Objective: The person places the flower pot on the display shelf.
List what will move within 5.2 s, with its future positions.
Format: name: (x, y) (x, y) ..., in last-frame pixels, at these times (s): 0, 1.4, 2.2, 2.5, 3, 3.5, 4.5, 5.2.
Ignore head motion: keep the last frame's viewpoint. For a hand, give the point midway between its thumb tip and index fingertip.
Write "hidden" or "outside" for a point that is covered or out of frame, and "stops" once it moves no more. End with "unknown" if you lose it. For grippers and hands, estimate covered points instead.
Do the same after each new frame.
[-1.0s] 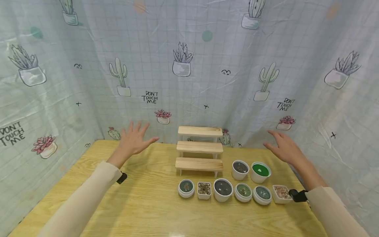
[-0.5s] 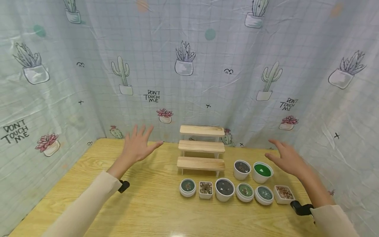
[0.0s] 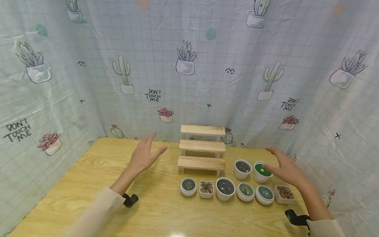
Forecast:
round white pot with bright green filling: (262, 172) (262, 172) (263, 171) (262, 171) (263, 171) (264, 166) (261, 160) (250, 158)
left hand: (160, 139) (180, 156) (181, 161) stops
right hand: (263, 157) (260, 165) (258, 168) (258, 169) (259, 168) (260, 163) (257, 156) (246, 154)

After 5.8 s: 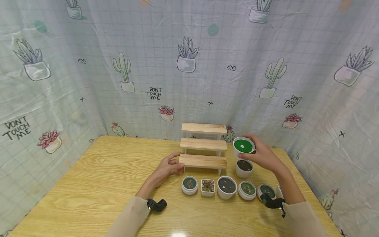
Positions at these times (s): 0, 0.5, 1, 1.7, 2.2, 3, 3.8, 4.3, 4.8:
round white pot with bright green filling: (243, 148) (237, 142) (231, 138) (222, 134) (215, 128) (205, 122) (198, 120) stops
right hand: (240, 145) (234, 140) (227, 136) (220, 132) (213, 126) (204, 120) (198, 118) stops

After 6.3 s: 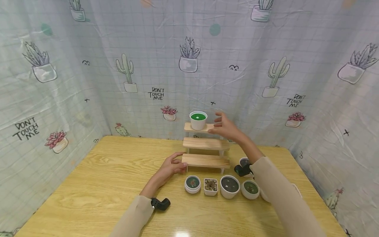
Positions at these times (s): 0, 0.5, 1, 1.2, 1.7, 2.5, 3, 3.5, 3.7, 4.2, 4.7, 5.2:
right hand: (211, 121) (228, 128) (245, 141) (249, 146) (252, 152) (248, 162) (246, 165) stops

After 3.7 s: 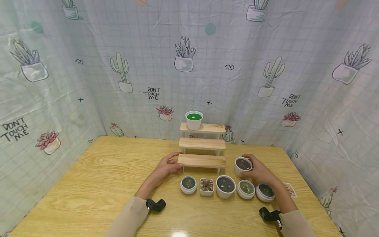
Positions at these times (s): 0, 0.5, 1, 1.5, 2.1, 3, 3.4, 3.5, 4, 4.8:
round white pot with dark gray filling: (243, 167) (244, 167) (243, 166) (244, 165) (246, 164) (245, 159) (246, 158) (246, 158) (244, 154) (236, 145)
right hand: (240, 165) (240, 166) (240, 166) (241, 164) (241, 161) (241, 157) (243, 155) (243, 155) (240, 152) (233, 142)

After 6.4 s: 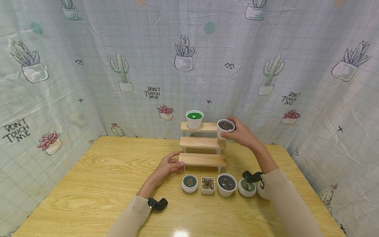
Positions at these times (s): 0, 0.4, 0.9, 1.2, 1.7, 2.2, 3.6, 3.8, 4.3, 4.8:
round white pot with dark gray filling: (226, 128) (223, 124) (220, 121) (218, 120) stops
right hand: (223, 126) (220, 123) (217, 119) (216, 118) (215, 118) (214, 118) (220, 121) (222, 122) (227, 126) (235, 134)

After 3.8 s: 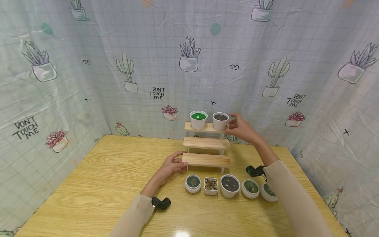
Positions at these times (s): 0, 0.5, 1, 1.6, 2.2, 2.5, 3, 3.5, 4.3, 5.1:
right hand: (226, 123) (231, 127) (240, 135) (258, 150) (272, 164) (280, 170) (286, 181) (287, 186) (286, 191) (287, 190)

